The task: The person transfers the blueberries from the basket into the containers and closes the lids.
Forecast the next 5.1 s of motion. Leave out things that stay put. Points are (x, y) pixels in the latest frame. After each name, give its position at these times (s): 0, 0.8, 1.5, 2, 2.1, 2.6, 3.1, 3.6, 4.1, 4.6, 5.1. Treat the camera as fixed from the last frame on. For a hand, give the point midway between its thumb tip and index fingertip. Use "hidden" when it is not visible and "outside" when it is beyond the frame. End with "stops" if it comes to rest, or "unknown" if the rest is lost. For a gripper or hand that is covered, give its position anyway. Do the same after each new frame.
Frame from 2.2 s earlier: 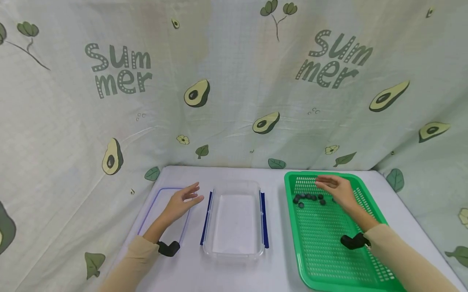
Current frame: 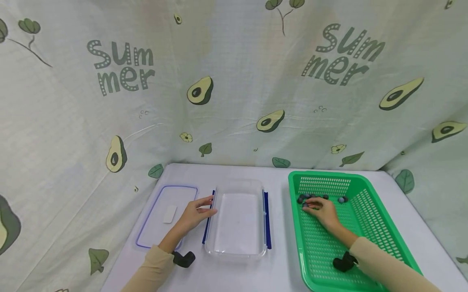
blueberry: (305, 206) (309, 201) (309, 187) (296, 179) (291, 180) (267, 182) (255, 182) (244, 189) (240, 197) (244, 207) (244, 207)
right hand: (309, 208) (315, 202) (313, 188) (302, 182) (298, 182) (274, 183) (261, 184) (250, 190) (246, 199) (245, 202) (252, 195)

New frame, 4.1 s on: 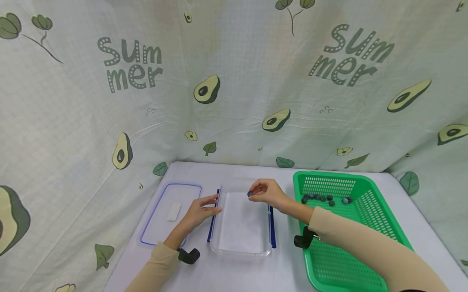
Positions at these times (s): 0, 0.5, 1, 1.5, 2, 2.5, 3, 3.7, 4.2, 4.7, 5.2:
blueberry: (250, 194) (254, 203) stops
right hand: (252, 198) (250, 201) (258, 194) (271, 184) (292, 179) (306, 184) (313, 190) (312, 199) stops

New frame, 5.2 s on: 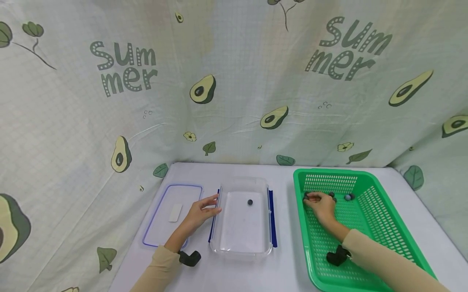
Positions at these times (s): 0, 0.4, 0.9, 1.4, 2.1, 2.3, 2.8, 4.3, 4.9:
blueberry: (305, 199) (308, 197) (313, 193) (311, 189) (310, 177) (307, 175) (296, 173) (255, 173) (245, 184)
right hand: (310, 200) (313, 199) (318, 195) (317, 190) (315, 179) (313, 177) (301, 175) (263, 175) (254, 185)

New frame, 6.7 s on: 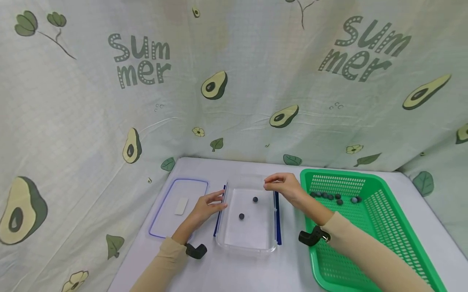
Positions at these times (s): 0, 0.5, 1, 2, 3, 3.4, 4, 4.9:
right hand: (266, 186) (284, 177) (302, 173) (336, 181) (347, 193) (348, 197) (347, 200) (345, 203)

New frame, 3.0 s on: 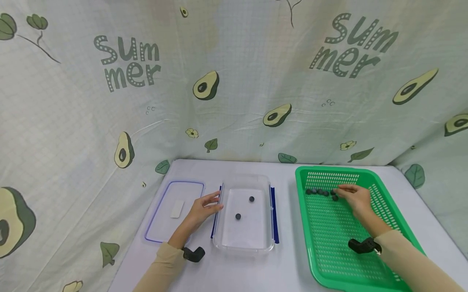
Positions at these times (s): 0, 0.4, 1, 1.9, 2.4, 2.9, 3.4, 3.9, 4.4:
blueberry: (335, 198) (335, 198) (334, 197) (334, 198) (334, 198) (332, 194) (328, 192) (323, 188) (312, 185)
right hand: (341, 189) (342, 193) (342, 196) (340, 199) (341, 200) (339, 195) (333, 192) (328, 189) (317, 186)

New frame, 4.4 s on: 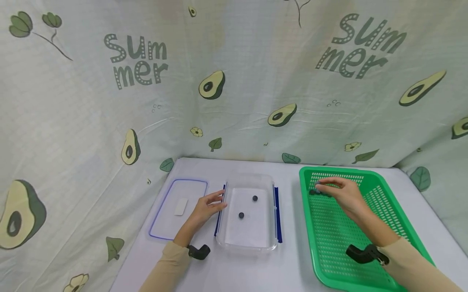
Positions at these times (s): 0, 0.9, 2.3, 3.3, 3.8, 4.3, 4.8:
blueberry: (317, 185) (295, 172) (247, 172) (238, 183) (236, 191) (230, 204) (230, 204)
right hand: (321, 186) (298, 173) (248, 173) (239, 185) (239, 188) (240, 186) (245, 179)

